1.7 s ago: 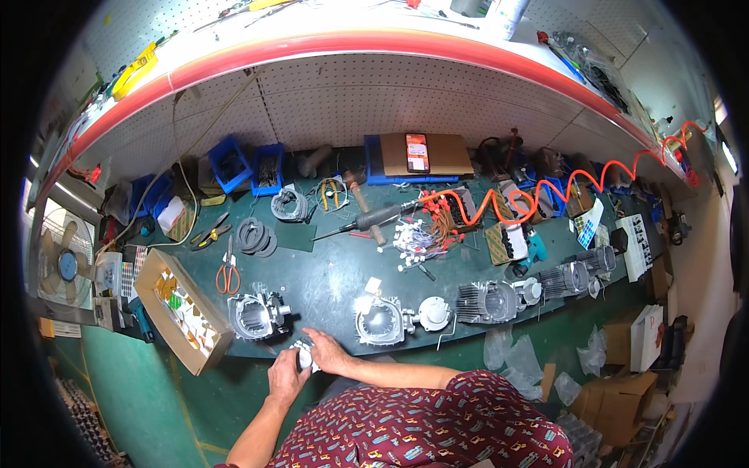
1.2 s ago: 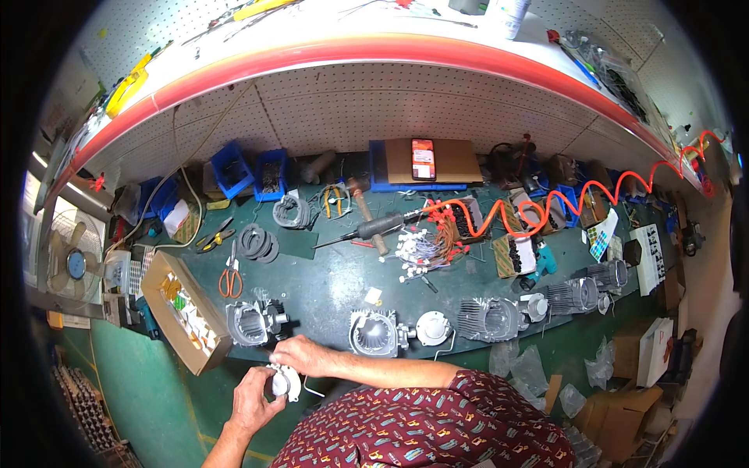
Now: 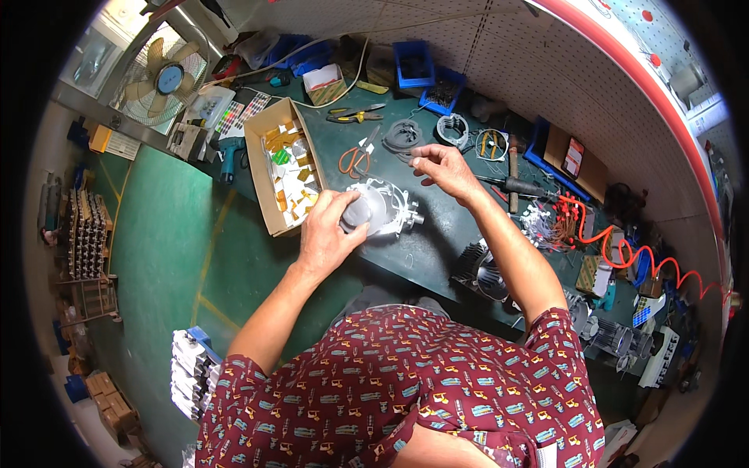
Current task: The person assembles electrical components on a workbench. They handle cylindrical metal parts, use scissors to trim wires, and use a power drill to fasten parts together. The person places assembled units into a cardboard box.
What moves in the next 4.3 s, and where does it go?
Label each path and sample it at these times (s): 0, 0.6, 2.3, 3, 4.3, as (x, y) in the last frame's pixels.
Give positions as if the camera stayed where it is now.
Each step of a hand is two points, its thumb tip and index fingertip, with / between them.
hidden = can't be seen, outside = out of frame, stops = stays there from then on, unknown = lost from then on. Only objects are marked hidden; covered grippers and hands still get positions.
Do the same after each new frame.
flanged metal cylinder with wire: (362, 213) (382, 208) stops
left hand: (362, 226)/(355, 196) (381, 218)/(378, 194) (382, 221)/(383, 198) (383, 222)/(382, 203) (407, 236)/(410, 219)
right hand: (413, 162)/(411, 155) (392, 181)/(381, 169) (396, 185)/(384, 175) (394, 184)/(384, 178) (520, 324)/(517, 327)

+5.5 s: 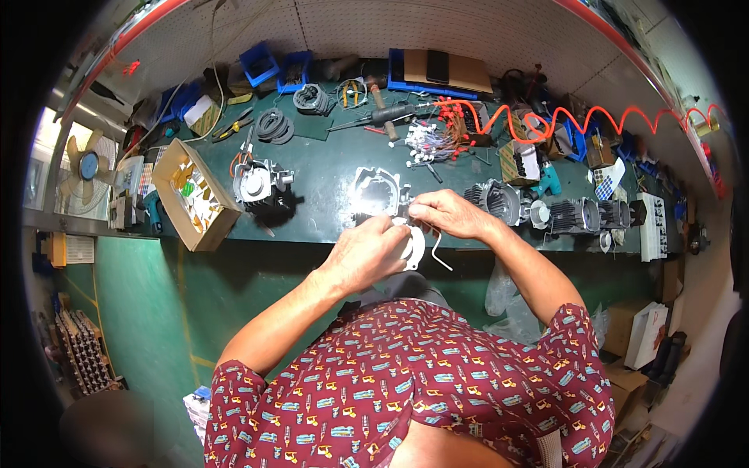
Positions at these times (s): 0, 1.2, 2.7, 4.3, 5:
flanged metal cylinder with wire: (407, 245) (363, 205) (374, 196) (364, 195) (382, 191)
left hand: (396, 262)/(403, 232) (373, 216)/(356, 189) (377, 211)/(372, 185) (369, 204)/(364, 195) (440, 249)/(440, 241)
right hand: (413, 220)/(410, 219) (388, 145)/(381, 143) (377, 172)/(366, 166) (378, 178)/(373, 168) (533, 221)/(528, 224)

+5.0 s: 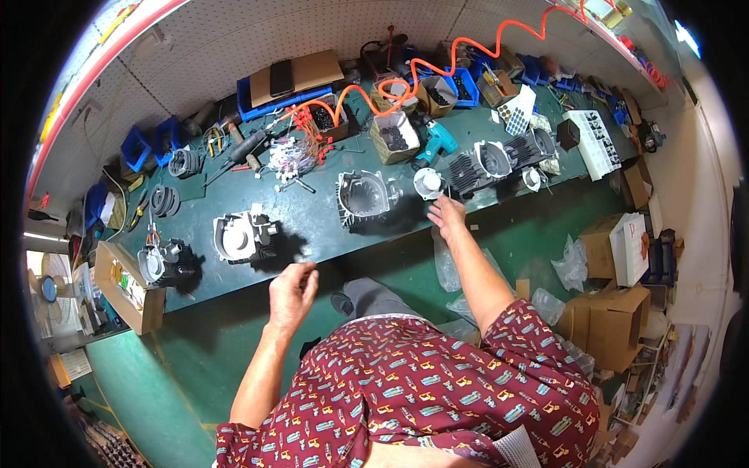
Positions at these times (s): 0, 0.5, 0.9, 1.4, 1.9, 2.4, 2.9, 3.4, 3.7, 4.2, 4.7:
flanged metal cylinder with wire: (428, 183) (423, 196) (431, 191) (453, 191) (446, 201) (385, 193) (370, 186) (370, 186) (370, 187) (366, 193) (367, 194)
left hand: (314, 273)/(311, 265) (414, 249)/(413, 226) (420, 215)/(416, 188) (432, 217)/(428, 192) (430, 230)/(424, 198) (375, 220)/(356, 195) (365, 210)/(351, 189) (364, 207)/(355, 191) (363, 209)/(355, 193) (364, 211)/(353, 194) (357, 213)/(351, 202)
right hand: (440, 192)/(439, 197) (435, 204)/(431, 202) (425, 207)/(419, 203) (434, 191)/(427, 187) (428, 195)/(412, 188) (367, 150)/(354, 147) (360, 173)/(343, 168) (357, 175)/(344, 173) (357, 176)/(343, 174) (356, 179)/(347, 180) (346, 184)/(347, 186)

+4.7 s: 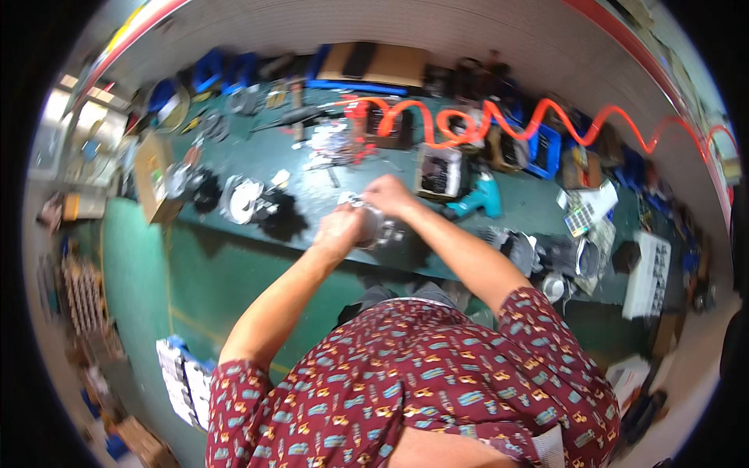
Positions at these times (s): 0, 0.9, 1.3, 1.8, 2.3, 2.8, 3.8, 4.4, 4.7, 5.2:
flanged metal cylinder with wire: (555, 287) (555, 287) (551, 283) (549, 285) (550, 288) (559, 312) (533, 271) (517, 256) (513, 252) (511, 248)
left hand: (356, 230)/(355, 217) (372, 214)/(371, 202) (514, 309)/(526, 289) (536, 291)/(549, 281) (536, 291)/(549, 281) (537, 315)/(554, 296) (519, 283)/(519, 257) (511, 268)/(509, 245) (507, 265)/(505, 242) (504, 259)/(504, 236)
right hand: (361, 198)/(364, 199) (524, 310)/(524, 307) (571, 289)/(566, 290) (553, 275)/(541, 284) (555, 278)/(543, 287) (558, 294)/(553, 282) (530, 241)/(514, 220) (517, 233)/(502, 222) (510, 230)/(497, 224) (508, 225)/(494, 220)

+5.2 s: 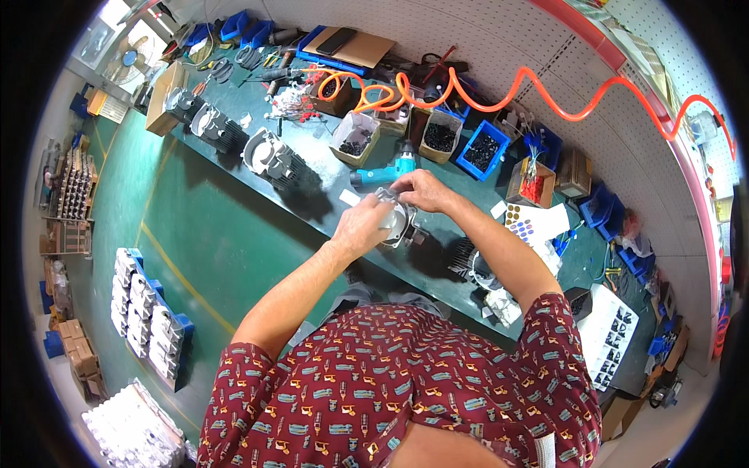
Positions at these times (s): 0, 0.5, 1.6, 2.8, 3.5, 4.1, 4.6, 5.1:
flanged metal cylinder with wire: (392, 220) (392, 222) (393, 223) (390, 224) (382, 218) (397, 248) hidden hidden
left hand: (385, 231)/(390, 206) (384, 231)/(393, 207) (384, 231)/(392, 206) (383, 230)/(386, 212) (376, 225)/(380, 207) (429, 316)/(436, 314) (434, 360)/(440, 357) (445, 316)/(447, 308)
right hand: (403, 201)/(392, 193) (405, 202)/(394, 194) (399, 202)/(396, 193) (397, 204)/(395, 196) (393, 200)/(397, 191) (361, 398)/(358, 398) (321, 387)/(316, 383) (405, 427)/(403, 423)

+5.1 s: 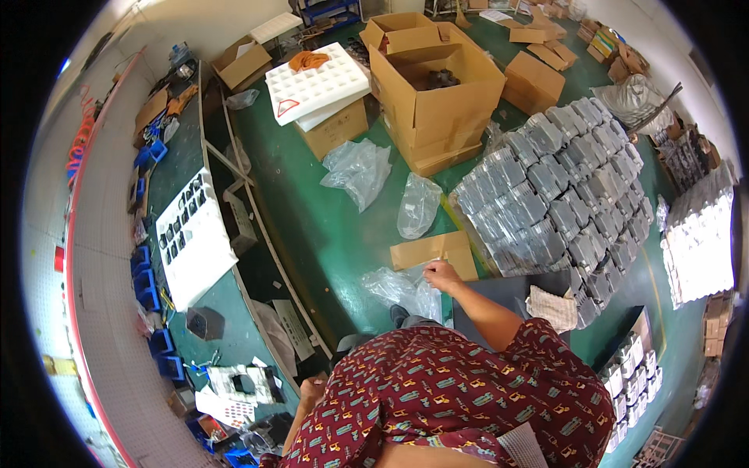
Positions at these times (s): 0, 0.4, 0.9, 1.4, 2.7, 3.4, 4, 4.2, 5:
flanged metal cylinder with wire: hidden hidden hidden hidden (433, 80) (275, 159) (239, 255) (245, 278) (259, 348)
left hand: (325, 379)/(321, 381) (313, 310)/(312, 313) (282, 204)/(282, 207) (288, 220)/(286, 225) (324, 178)/(326, 184) (254, 175)/(267, 169) (252, 238)/(223, 268) (253, 260)/(227, 289) (262, 344)/(250, 360)
right hand: (425, 273)/(424, 276) (450, 297)/(451, 302) (418, 190)/(419, 192) (419, 97)/(422, 96) (441, 80)/(443, 83) (295, 143)/(272, 139) (211, 242)/(226, 250) (230, 278)/(242, 272) (249, 350)/(256, 339)

